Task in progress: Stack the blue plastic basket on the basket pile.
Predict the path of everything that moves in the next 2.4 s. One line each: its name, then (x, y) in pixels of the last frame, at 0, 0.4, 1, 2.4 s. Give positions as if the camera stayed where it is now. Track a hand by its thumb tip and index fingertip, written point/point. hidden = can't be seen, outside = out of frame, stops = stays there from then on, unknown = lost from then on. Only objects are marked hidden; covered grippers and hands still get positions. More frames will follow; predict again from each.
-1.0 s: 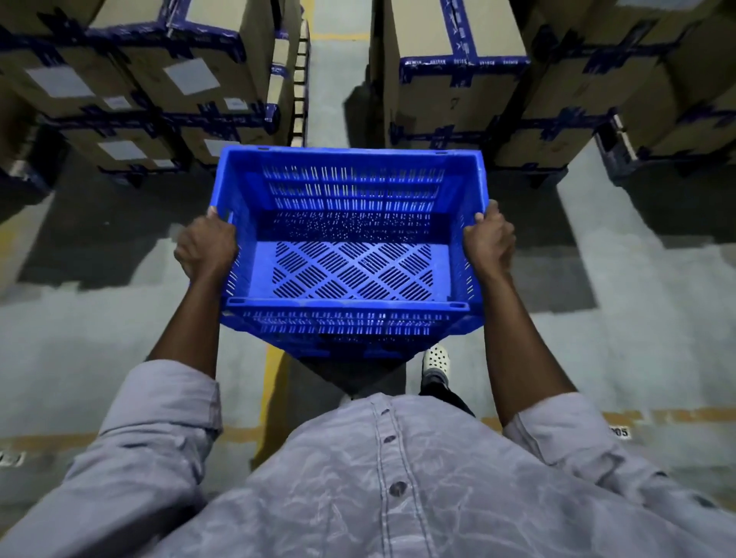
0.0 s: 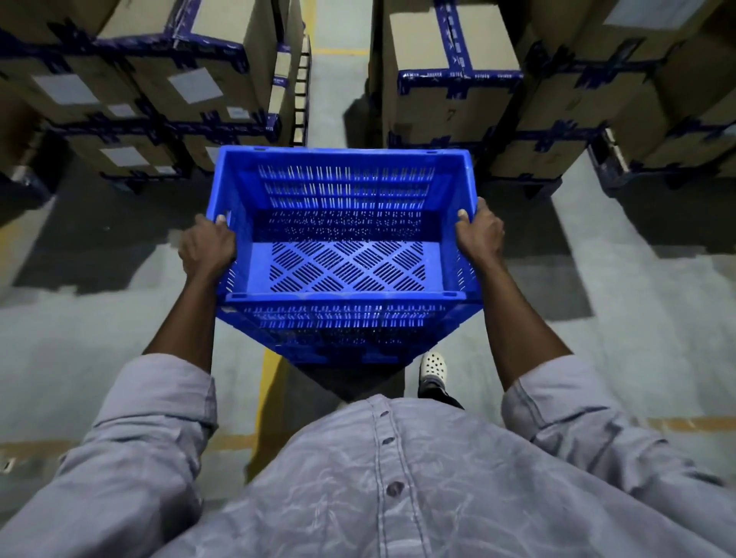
left hand: (216, 210)/(203, 227) (296, 270)/(281, 258) (286, 255)/(266, 241) (228, 211)/(216, 212)
right hand: (464, 211)/(476, 205) (422, 262)/(431, 258) (429, 252)/(445, 234) (469, 207)/(488, 186)

